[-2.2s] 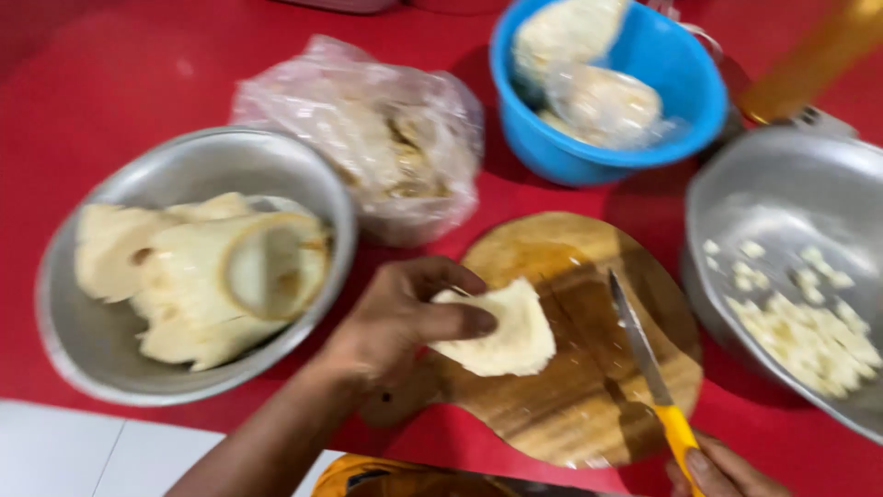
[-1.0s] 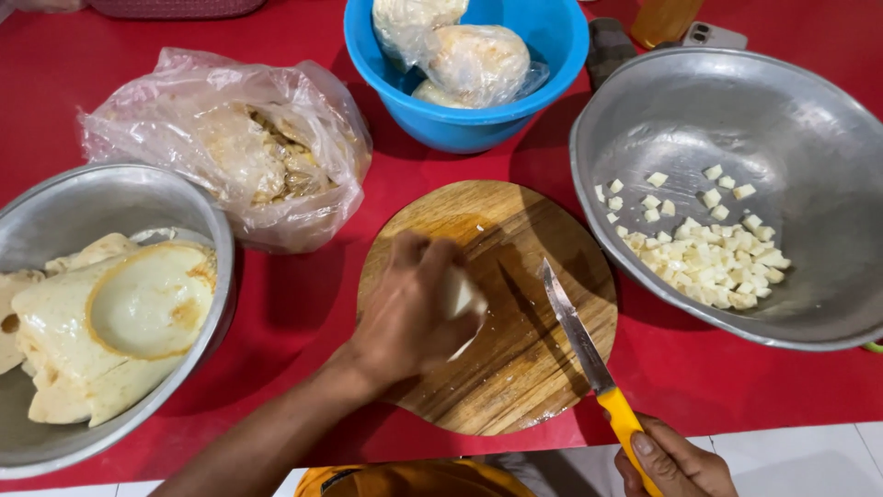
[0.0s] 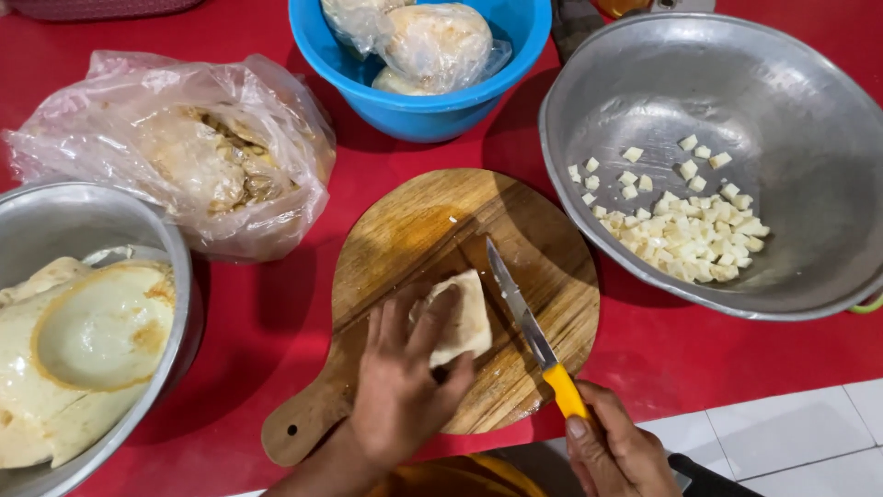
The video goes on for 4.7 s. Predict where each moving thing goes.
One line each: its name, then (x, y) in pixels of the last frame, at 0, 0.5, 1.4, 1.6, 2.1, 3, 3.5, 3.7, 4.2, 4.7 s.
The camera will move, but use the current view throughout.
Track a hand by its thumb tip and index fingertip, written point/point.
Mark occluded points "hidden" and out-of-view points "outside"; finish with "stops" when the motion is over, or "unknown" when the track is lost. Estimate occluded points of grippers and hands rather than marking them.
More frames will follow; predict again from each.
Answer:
yellow-handled knife: (541, 351) (524, 370) (514, 361) (512, 355) (525, 332) (520, 360) (523, 328) (535, 337) (517, 364) (520, 337)
chunk of pale bamboo shoot: (455, 320) (464, 319) (466, 318) (465, 316) (457, 323) (455, 325) (448, 330) (449, 330) (446, 331) (442, 338)
left hand: (464, 346)/(453, 290) (483, 353)/(471, 303) (483, 353)/(471, 306) (481, 353)/(469, 305) (474, 354)/(464, 308) (470, 360)/(459, 319) (464, 365)/(454, 313) (463, 365)/(448, 319) (462, 360)/(445, 324) (458, 370)/(442, 320)
right hand: (572, 431)/(568, 386) (567, 453)/(565, 413) (561, 423)/(566, 385) (559, 421)/(565, 375) (572, 399)/(564, 340) (592, 423)/(563, 386) (572, 399)/(562, 339) (586, 419)/(575, 362) (596, 420)/(562, 386) (571, 408)/(559, 350)

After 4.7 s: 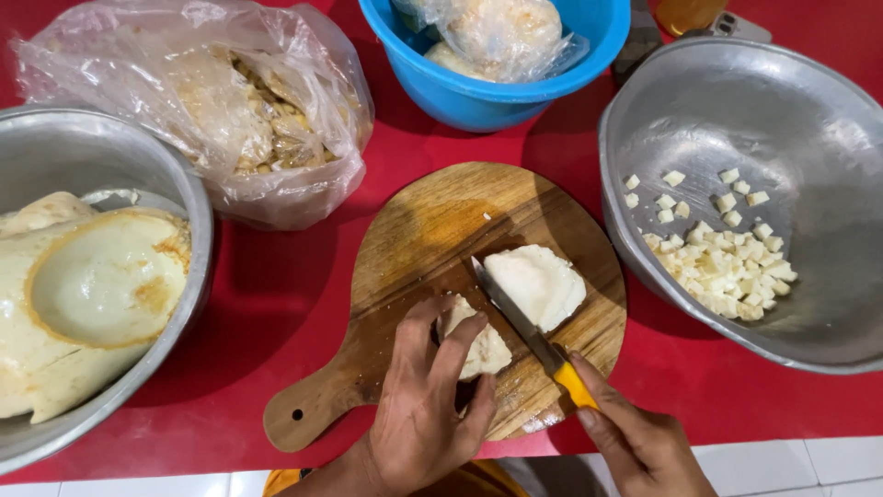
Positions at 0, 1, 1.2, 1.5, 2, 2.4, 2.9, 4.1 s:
yellow-handled knife: (538, 344) (517, 380) (522, 356) (531, 377) (514, 378) (520, 351) (521, 371) (495, 395)
chunk of pale bamboo shoot: (475, 338) (473, 337) (468, 347) (466, 343) (464, 346) (478, 336) (462, 341) (459, 351)
left hand: (486, 373)/(480, 319) (481, 366)/(464, 326) (477, 365)/(463, 329) (475, 373)/(455, 338) (474, 369)/(454, 339) (491, 364)/(476, 335) (445, 362)/(443, 358) (462, 382)/(456, 355)
right hand: (583, 423)/(577, 362) (562, 445)/(556, 397) (570, 430)/(560, 366) (590, 466)/(577, 404) (578, 442)/(562, 404) (571, 432)/(566, 364) (572, 453)/(571, 387) (531, 446)/(542, 395)

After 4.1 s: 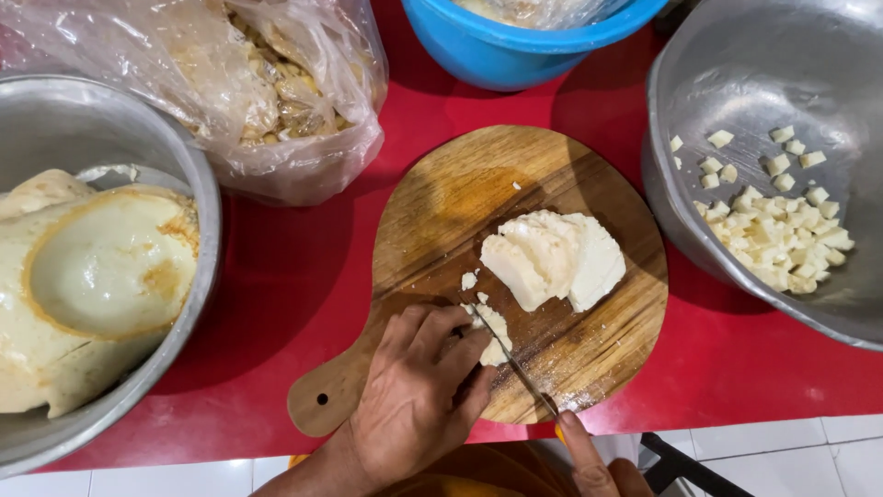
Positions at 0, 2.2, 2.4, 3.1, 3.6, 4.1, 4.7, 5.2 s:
yellow-handled knife: (521, 376) (518, 377) (514, 355) (511, 374) (514, 372) (494, 377) (515, 393) (511, 395)
chunk of pale bamboo shoot: (488, 335) (452, 331) (442, 338) (444, 336) (435, 341) (434, 332) hidden hidden
left hand: (492, 368)/(485, 341) (453, 346)/(441, 332) (459, 346)/(437, 327) (451, 345)/(432, 340) (445, 348)/(427, 340) (430, 344)/(422, 352) (485, 333)/(498, 315) (517, 289)/(502, 287)
right hand: (560, 428)/(571, 376) (577, 460)/(567, 416) (570, 426)/(559, 382) (568, 470)/(564, 410) (588, 455)/(561, 396) (564, 430)/(539, 392) (589, 442)/(560, 400) (560, 445)/(542, 404)

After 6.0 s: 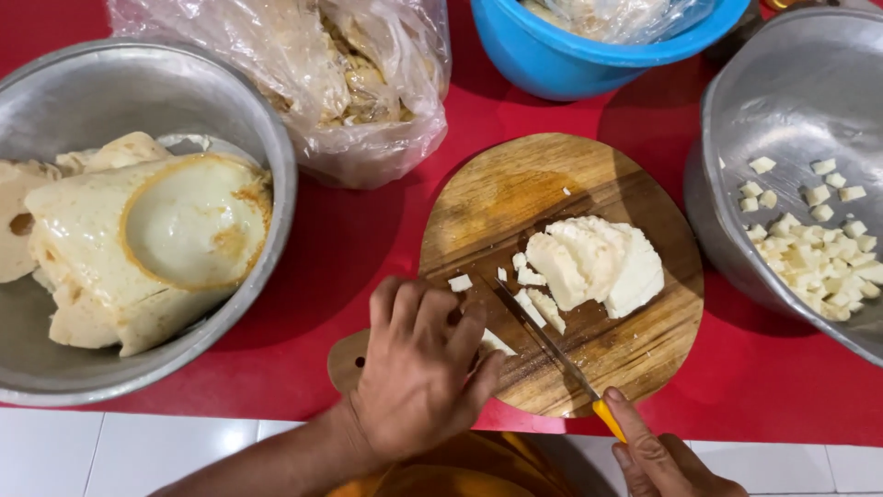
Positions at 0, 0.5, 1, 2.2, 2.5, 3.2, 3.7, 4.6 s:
yellow-handled knife: (566, 363) (563, 369) (552, 392) (546, 389) (528, 390) (545, 398) (536, 405) (533, 399)
left hand: (507, 358)/(481, 314) (519, 357)/(472, 332) (494, 355)/(478, 323) (484, 353)/(467, 345) (481, 355)/(467, 351) (535, 333)/(529, 316) (517, 330)/(525, 322) (549, 327)/(538, 323)
right hand: (632, 438)/(615, 392) (626, 468)/(615, 398) (606, 489)/(606, 428) (606, 482)/(599, 416) (600, 489)/(586, 438) (600, 449)/(575, 409) (587, 452)/(566, 412) (589, 437)/(570, 402)

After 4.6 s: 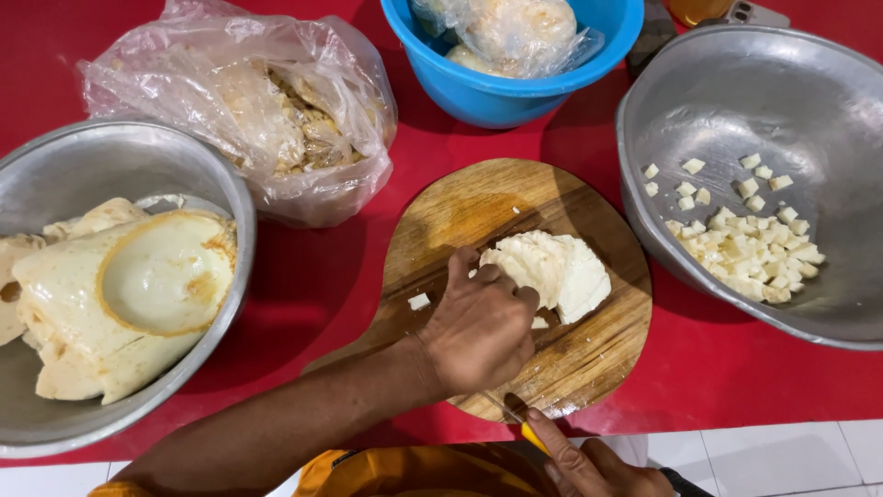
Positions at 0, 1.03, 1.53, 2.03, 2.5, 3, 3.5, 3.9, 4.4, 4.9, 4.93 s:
yellow-handled knife: (508, 410) (512, 385) (558, 362) (595, 386) (583, 407) (544, 402) (536, 413) (540, 391) (517, 360) (543, 346) (543, 346)
left hand: (515, 338)/(505, 336) (488, 276)/(481, 281) (449, 343)/(471, 346) (525, 360)/(506, 325) (525, 358)/(509, 354) (443, 377)/(437, 338) (451, 359)/(442, 358) (474, 304)/(481, 270) (510, 273)/(515, 253) (506, 277)/(528, 247) (502, 278)/(523, 251)
right hand: (564, 442)/(540, 408) (553, 450)/(539, 393) (607, 439)/(602, 386) outside/(650, 419) outside/(621, 440) (621, 489)/(601, 435) outside/(583, 450) (583, 412)/(610, 481) (573, 423)/(544, 366) (594, 410)/(576, 354) (595, 412)/(578, 358)

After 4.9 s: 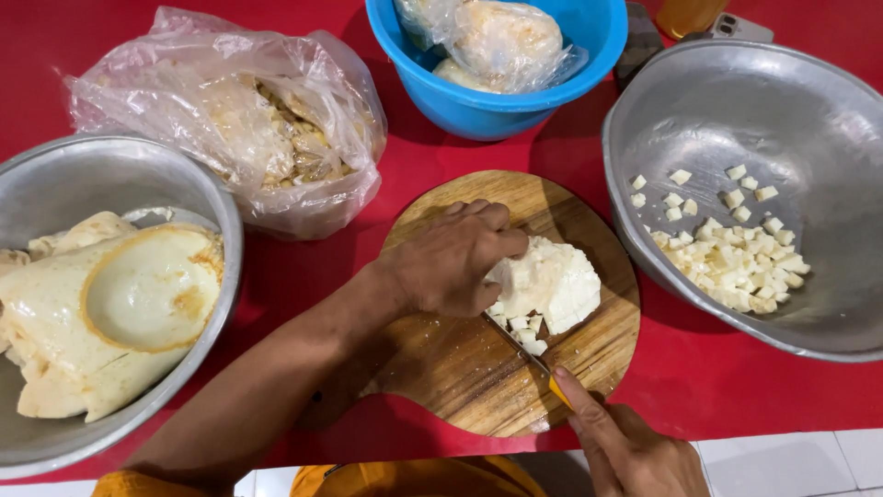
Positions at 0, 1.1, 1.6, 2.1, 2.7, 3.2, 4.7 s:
yellow-handled knife: (533, 358) (522, 381) (571, 363) (518, 389) (526, 389) (521, 385) (531, 380)
broad bamboo shoot slice: (510, 280) (448, 346) (462, 352) (403, 303) (459, 353) (458, 350) (453, 360)
left hand: (491, 290)/(511, 262) (446, 372)/(431, 333) (458, 370)/(450, 303) (404, 313)/(398, 270) (451, 362)/(434, 344) (474, 379)/(443, 344) (457, 382)/(437, 365)
right hand: (585, 424)/(566, 370) (592, 445)/(565, 401) (621, 441)/(610, 390) (581, 432)/(583, 448) (605, 443)/(578, 404) (619, 433)/(575, 405) (615, 443)/(582, 396)

